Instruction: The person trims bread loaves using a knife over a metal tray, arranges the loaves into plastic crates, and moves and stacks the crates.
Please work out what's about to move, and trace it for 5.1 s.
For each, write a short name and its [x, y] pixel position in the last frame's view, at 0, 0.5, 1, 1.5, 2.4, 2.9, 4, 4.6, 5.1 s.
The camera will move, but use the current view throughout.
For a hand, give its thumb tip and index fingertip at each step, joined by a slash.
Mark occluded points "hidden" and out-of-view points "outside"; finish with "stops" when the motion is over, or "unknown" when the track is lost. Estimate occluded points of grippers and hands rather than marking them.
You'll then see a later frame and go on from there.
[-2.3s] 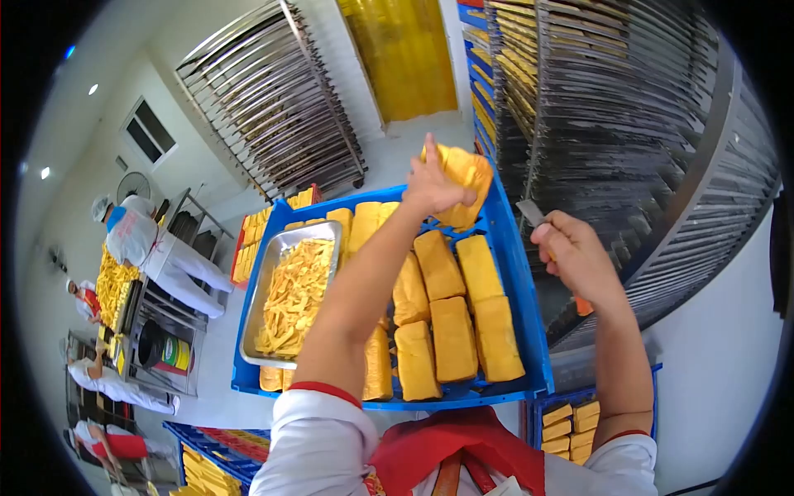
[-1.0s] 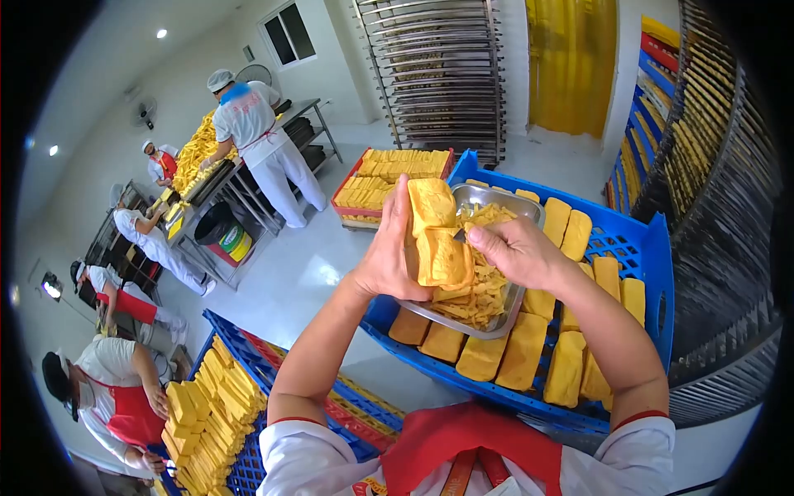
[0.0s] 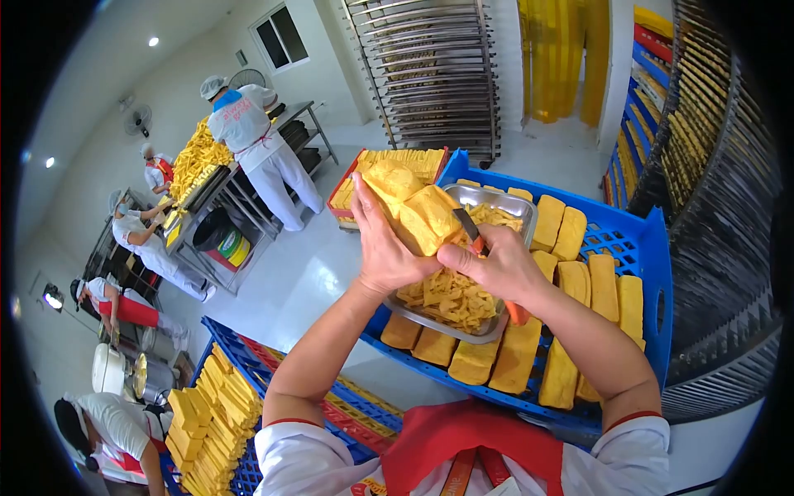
orange-handled knife: [481, 250] [474, 226] [472, 274] [460, 291] [459, 234] [456, 236] [656, 268] [657, 296] [665, 302]
yellow bread loaf: [392, 188] [394, 186] [389, 197] [424, 203] [378, 209] [418, 229] [604, 217] [604, 234] [604, 234]
yellow bread loaf: [429, 221] [410, 205] [391, 213] [375, 219] [377, 225] [375, 234] [628, 218] [630, 242] [630, 242]
yellow bread loaf: [573, 285] [573, 285] [573, 285] [573, 285] [573, 285] [573, 285] [573, 285] [590, 296] [621, 251]
left hand: [442, 250]/[364, 173] [397, 188]/[414, 184] [362, 210]/[404, 180] [362, 234]/[390, 193] [327, 234]/[378, 192] [345, 237]/[393, 197] [623, 214]/[594, 202] [621, 275]/[597, 281] [633, 292]/[614, 242]
right hand: [439, 255]/[474, 265] [477, 232]/[496, 253] [451, 222]/[452, 260] [435, 234]/[437, 273] [456, 243]/[477, 260] [444, 242]/[461, 253] [638, 235]/[642, 242] [648, 280]/[650, 287] [650, 258]/[648, 251]

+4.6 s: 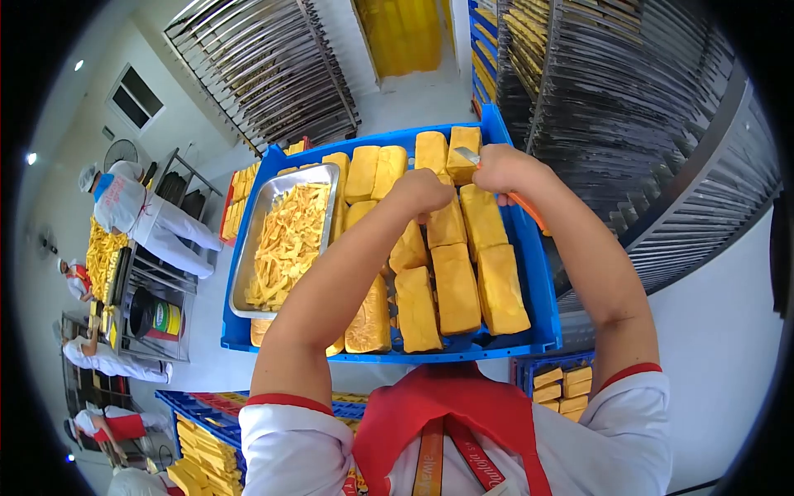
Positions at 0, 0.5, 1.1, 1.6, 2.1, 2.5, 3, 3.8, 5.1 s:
orange-handled knife: [507, 192] [502, 195] [365, 226] [242, 261] [244, 240] [257, 242] [269, 231] [267, 203] [288, 216]
yellow bread loaf: [445, 221] [444, 164] [264, 226] [257, 239] [247, 232] [271, 237] [271, 238] [234, 237] [272, 223]
left hand: [449, 189]/[428, 206] [451, 202]/[408, 162] [175, 243]/[226, 211] [164, 263]/[205, 225] [188, 267]/[198, 232] [246, 279]/[205, 240] [247, 274]/[208, 239] [192, 247]/[189, 234] [204, 218]/[226, 232]
right hand: [484, 180]/[495, 186] [444, 159]/[459, 151] [217, 230]/[261, 217] [206, 285]/[235, 263] [221, 270]/[256, 241] [224, 250]/[251, 245] [232, 245]/[255, 235] [261, 223]/[285, 219] [249, 267]/[282, 242]

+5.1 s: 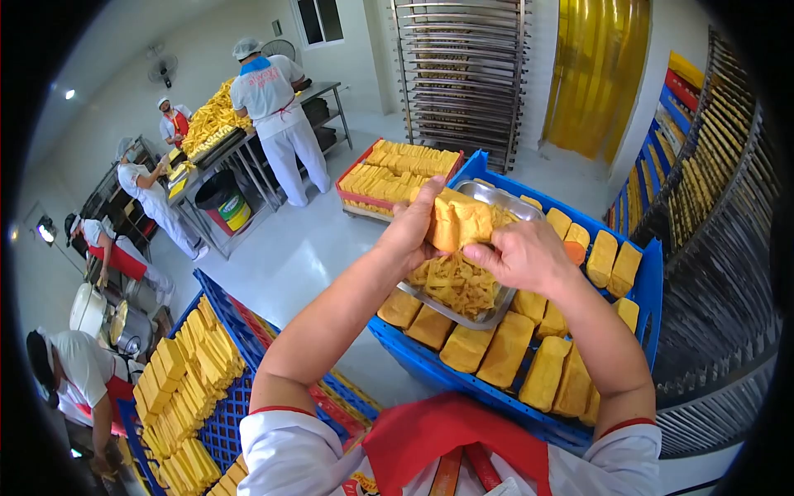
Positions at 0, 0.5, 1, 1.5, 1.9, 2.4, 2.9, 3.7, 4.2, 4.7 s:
orange-handled knife: [536, 243] [494, 217] [545, 253] [672, 277] [695, 341] [687, 366] [642, 298] [473, 228] [536, 264] [517, 257]
yellow bread loaf: [462, 222] [438, 199] [433, 189] [582, 252] [590, 315] [589, 295] stops
yellow bread loaf: [625, 314] [625, 314] [625, 314] [625, 314] [625, 314] [625, 322] [606, 269] [446, 224] [415, 194] [442, 233]
left hand: [443, 178]/[430, 201] [436, 190]/[407, 189] [404, 166]/[421, 173] [591, 229]/[597, 236] [630, 282]/[625, 255] [629, 342]/[618, 290] [611, 241]/[609, 253] [431, 195]/[447, 203] [432, 223]/[426, 191] [441, 239]/[433, 203]
right hand: [471, 258]/[505, 256] [447, 233]/[490, 236] [458, 274]/[489, 254] [651, 252]/[657, 264] [689, 318]/[685, 323] [706, 327]/[687, 335] [647, 300]/[646, 318] [467, 234]/[497, 246] [479, 265]/[516, 272] [471, 233]/[498, 257]

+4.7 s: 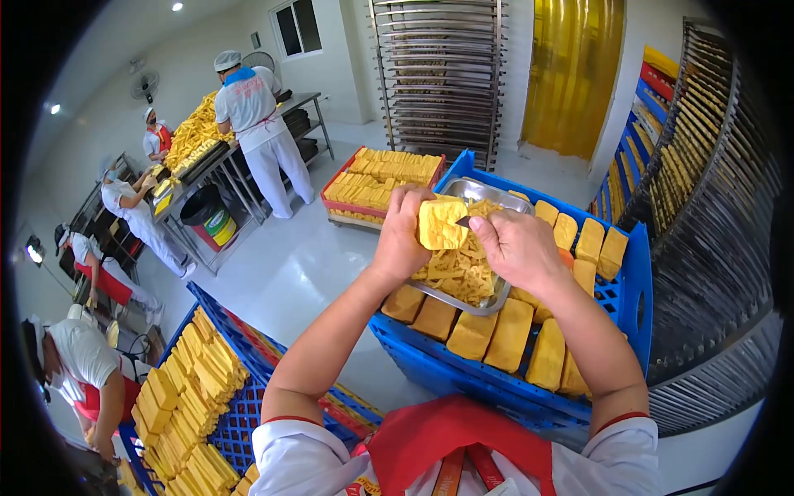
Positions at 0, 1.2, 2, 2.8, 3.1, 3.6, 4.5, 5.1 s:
orange-handled knife: [516, 241] [551, 242] [690, 339] [652, 344] [653, 346] [659, 356] [493, 214] [475, 229]
yellow bread loaf: [443, 224] [435, 198] [620, 300] stops
yellow bread loaf: [574, 372] [574, 372] [574, 372] [581, 355] [578, 353] [592, 365] [463, 264] [451, 237]
yellow bread loaf: [605, 370] [605, 370] [605, 370] [605, 370] [604, 368] [628, 345] [470, 216] [450, 194]
left hand: [441, 231]/[433, 196] [434, 214]/[423, 173] [635, 325]/[619, 309] [607, 362]/[589, 325] [609, 385]/[610, 324] [617, 377]/[620, 289] [455, 286]/[458, 182] [444, 260]/[433, 163]
right hand: [473, 220]/[498, 243] [490, 249]/[514, 231] [676, 331]/[679, 340] [645, 349]/[649, 344] [647, 349]/[651, 344] [653, 339]/[653, 342] [478, 220]/[503, 235] [478, 227]/[500, 244]

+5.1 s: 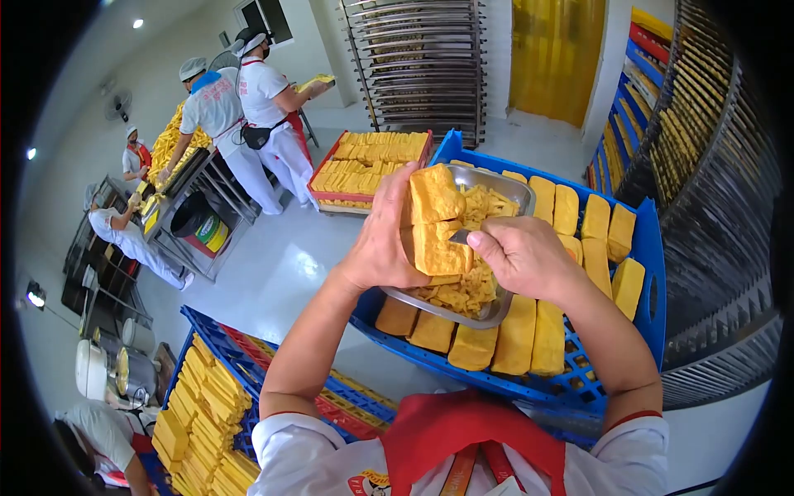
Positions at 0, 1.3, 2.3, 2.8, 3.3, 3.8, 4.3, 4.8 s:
orange-handled knife: [469, 238] [496, 222] [487, 213] [478, 202] [522, 233] [524, 223] [539, 222] [674, 237]
yellow bread loaf: [442, 248] [405, 220] [426, 217] [416, 169] [421, 187] [427, 197] [408, 182] [598, 334]
yellow bread loaf: [435, 196] hidden hidden hidden hidden hidden hidden [630, 297]
left hand: [436, 272]/[411, 163] [380, 190]/[411, 182] [409, 186]/[449, 195] [412, 160]/[395, 169] [372, 152]/[423, 149] [391, 154]/[439, 163] [381, 148]/[422, 156] [637, 297]/[626, 304]
right hand: [472, 237]/[500, 251] [498, 226]/[511, 254] [457, 246]/[501, 251] [444, 231]/[484, 220] [468, 260]/[499, 233] [457, 264]/[489, 222] [460, 272]/[492, 248] [651, 226]/[661, 231]

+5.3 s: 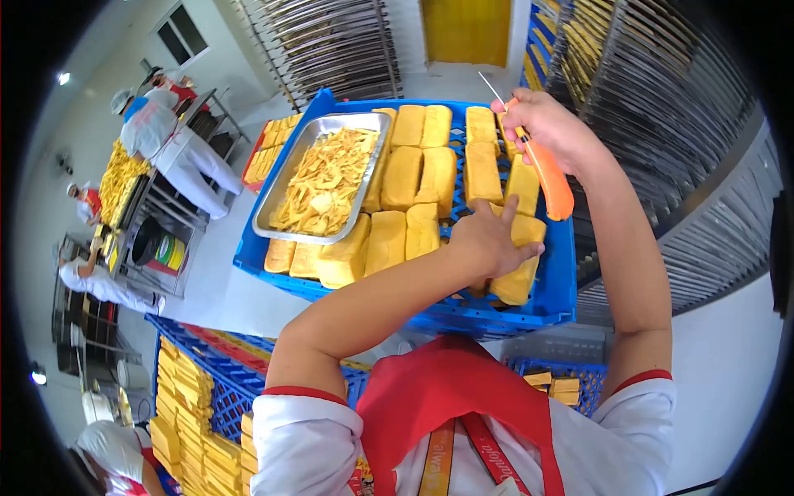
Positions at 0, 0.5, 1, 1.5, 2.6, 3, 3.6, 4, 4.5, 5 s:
orange-handled knife: [528, 146] [425, 182] [420, 211] [330, 244] outside outside hidden hidden hidden hidden
metal tray of bread trimmings: [324, 177] [329, 179] [352, 169] [247, 260] outside outside hidden hidden hidden hidden
left hand: [535, 246]/[498, 204] [289, 170]/[279, 171] [276, 207]/[269, 194] [226, 410]/[207, 361] outside outside outside [287, 381]/[275, 337] [348, 236]/[348, 219] [325, 256]/[290, 223]
right hand: [503, 123]/[496, 117] [404, 155]/[410, 156] [379, 180]/[382, 177] [261, 247]/[259, 215] outside outside [373, 446]/[378, 433] [613, 356]/[611, 353] [636, 394]/[635, 386] [435, 265]/[452, 261]

